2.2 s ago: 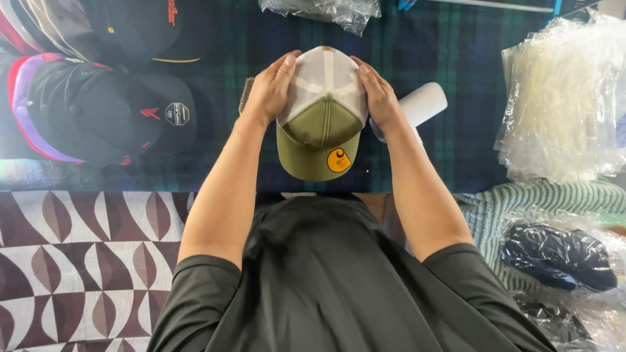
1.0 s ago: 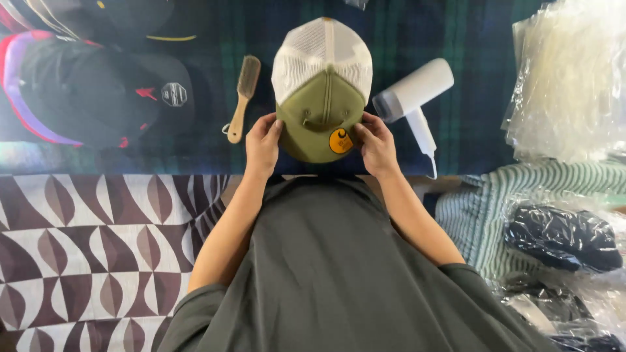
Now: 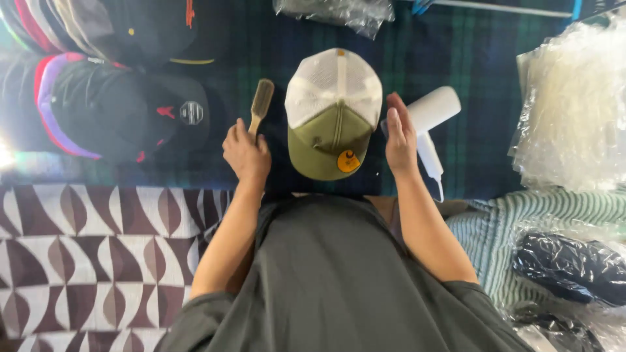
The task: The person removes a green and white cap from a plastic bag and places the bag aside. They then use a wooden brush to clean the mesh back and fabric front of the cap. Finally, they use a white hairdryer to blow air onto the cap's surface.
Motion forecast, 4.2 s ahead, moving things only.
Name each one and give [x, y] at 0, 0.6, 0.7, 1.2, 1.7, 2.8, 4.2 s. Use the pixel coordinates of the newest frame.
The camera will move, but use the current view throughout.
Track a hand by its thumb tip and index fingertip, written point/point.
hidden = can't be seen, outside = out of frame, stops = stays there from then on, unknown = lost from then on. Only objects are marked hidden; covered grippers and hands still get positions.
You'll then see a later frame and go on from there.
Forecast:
wooden brush: [257, 115] [306, 76] [314, 80] [257, 123] [254, 111] [281, 8] [273, 103]
left hand: [261, 137]/[238, 119] [303, 123]/[306, 97] [310, 114]/[319, 95] [271, 144]/[265, 129] [269, 143]/[261, 120] [265, 85]/[260, 64] [276, 157]/[265, 136]
right hand: [393, 112]/[394, 95] [371, 121]/[380, 104] [362, 115]/[369, 97] [366, 105]/[373, 84] [368, 106]/[374, 83] stops

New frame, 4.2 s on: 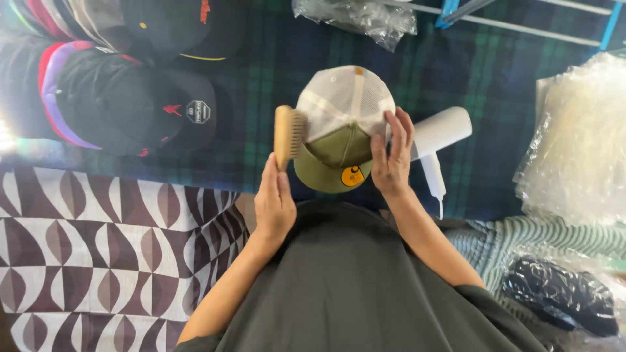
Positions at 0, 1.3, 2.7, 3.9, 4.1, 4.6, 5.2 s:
wooden brush: [286, 144] [324, 131] [416, 83] [407, 70] [391, 97] [399, 108] [402, 147]
left hand: [282, 175]/[272, 153] [328, 174]/[323, 145] [304, 158]/[301, 146] [305, 160]/[302, 149] [304, 157]/[301, 145] [301, 160]/[297, 148] [301, 159]/[295, 146]
right hand: [378, 137]/[390, 112] [318, 155]/[328, 145] [428, 93]/[423, 81] [423, 82]/[422, 71] [399, 125]/[399, 128] [405, 115]/[401, 106] [405, 169]/[412, 153]

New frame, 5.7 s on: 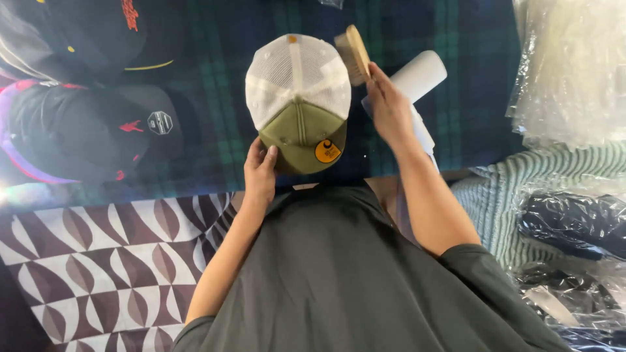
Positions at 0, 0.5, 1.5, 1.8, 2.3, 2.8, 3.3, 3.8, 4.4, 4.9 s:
wooden brush: [359, 64] [319, 128] [304, 81] [352, 80] [331, 85] [353, 65] [389, 70] [264, 33] [250, 26] [224, 84]
left hand: [273, 148]/[267, 133] [273, 144]/[265, 129] [273, 144]/[267, 130] [272, 144]/[266, 131] [273, 146]/[266, 132] [272, 148]/[264, 133] [250, 141]/[245, 127] [255, 70]/[237, 40] [228, 26]/[234, 37] [218, 104]/[209, 84]
right hand: [371, 81]/[372, 64] [334, 151]/[336, 128] [328, 99]/[325, 76] [361, 107]/[361, 87] [348, 109]/[348, 83] [372, 89]/[364, 77] [392, 104]/[397, 88] [313, 111]/[312, 91] [366, 86]/[364, 81] [351, 69]/[351, 60]

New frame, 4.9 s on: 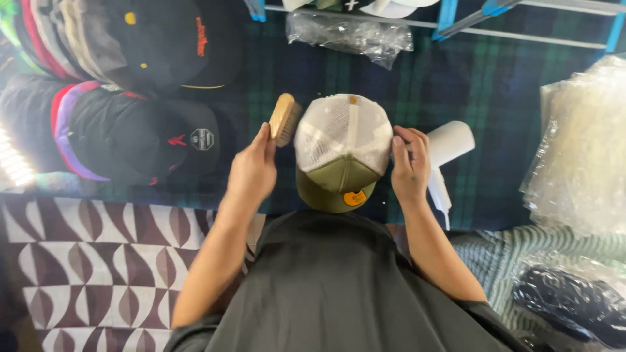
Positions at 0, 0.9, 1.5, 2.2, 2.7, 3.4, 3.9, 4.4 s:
wooden brush: [281, 127] [281, 150] [296, 158] [265, 137] [317, 162] [398, 123] [382, 166] [318, 226]
left hand: [273, 145]/[267, 125] [275, 169]/[268, 149] [287, 181]/[281, 157] [265, 156]/[255, 145] [304, 177]/[282, 157] [302, 174]/[304, 173] [300, 169]/[305, 170] [292, 173]/[300, 172]
right hand: [398, 138]/[398, 129] [394, 151]/[400, 134] [387, 150]/[392, 134] [372, 172]/[373, 166] [345, 180]/[339, 159] [414, 136]/[408, 129] [391, 194]/[395, 184] [337, 238]/[332, 225]

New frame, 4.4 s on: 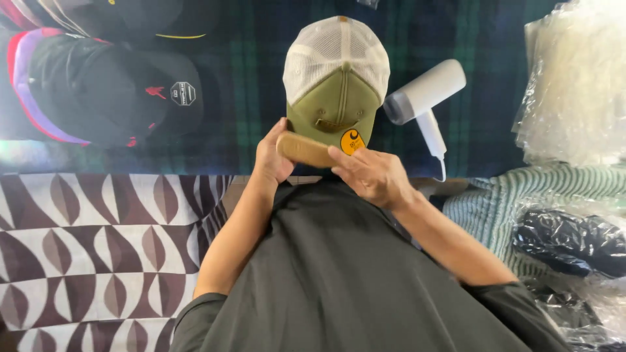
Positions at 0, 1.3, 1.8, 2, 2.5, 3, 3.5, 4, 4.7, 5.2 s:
wooden brush: [317, 154] [405, 141] [343, 152] [369, 105] [336, 108] [320, 129] [307, 127] [311, 139] [347, 140] [312, 142]
left hand: [283, 119]/[291, 119] [289, 124]/[295, 121] [291, 124]/[298, 120] [292, 124]/[298, 121] [292, 125]/[297, 121] [291, 127]/[297, 121] [295, 127]/[299, 120] [287, 130]/[290, 126] stops
right hand: [338, 167]/[332, 150] [405, 162]/[411, 148] [356, 171]/[361, 156] [373, 134]/[383, 118] [346, 134]/[353, 123] [339, 151]/[339, 133] [328, 144]/[325, 131] [328, 151]/[330, 135] [364, 145]/[371, 133] [337, 157]/[337, 150]

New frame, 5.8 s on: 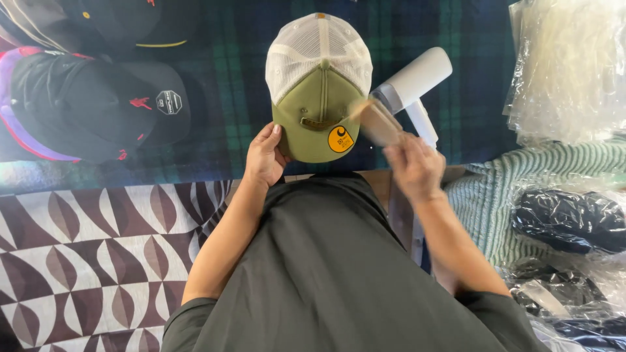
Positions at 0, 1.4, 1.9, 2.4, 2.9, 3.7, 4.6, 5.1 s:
wooden brush: [380, 128] [386, 113] [362, 150] [383, 137] [291, 139] [358, 153] [382, 55] outside
left hand: [278, 126]/[284, 121] [277, 125]/[282, 119] [277, 125]/[281, 119] [277, 127]/[282, 121] [246, 118]/[280, 118] [277, 130]/[282, 127] [277, 127]/[282, 123] [276, 18]/[290, 19]
right hand: [385, 147]/[396, 140] [391, 132]/[393, 128] [371, 164]/[378, 161] [392, 155]/[398, 148] [313, 154]/[311, 139] [366, 168]/[374, 162] [392, 79]/[390, 84] [381, 17]/[366, 38]

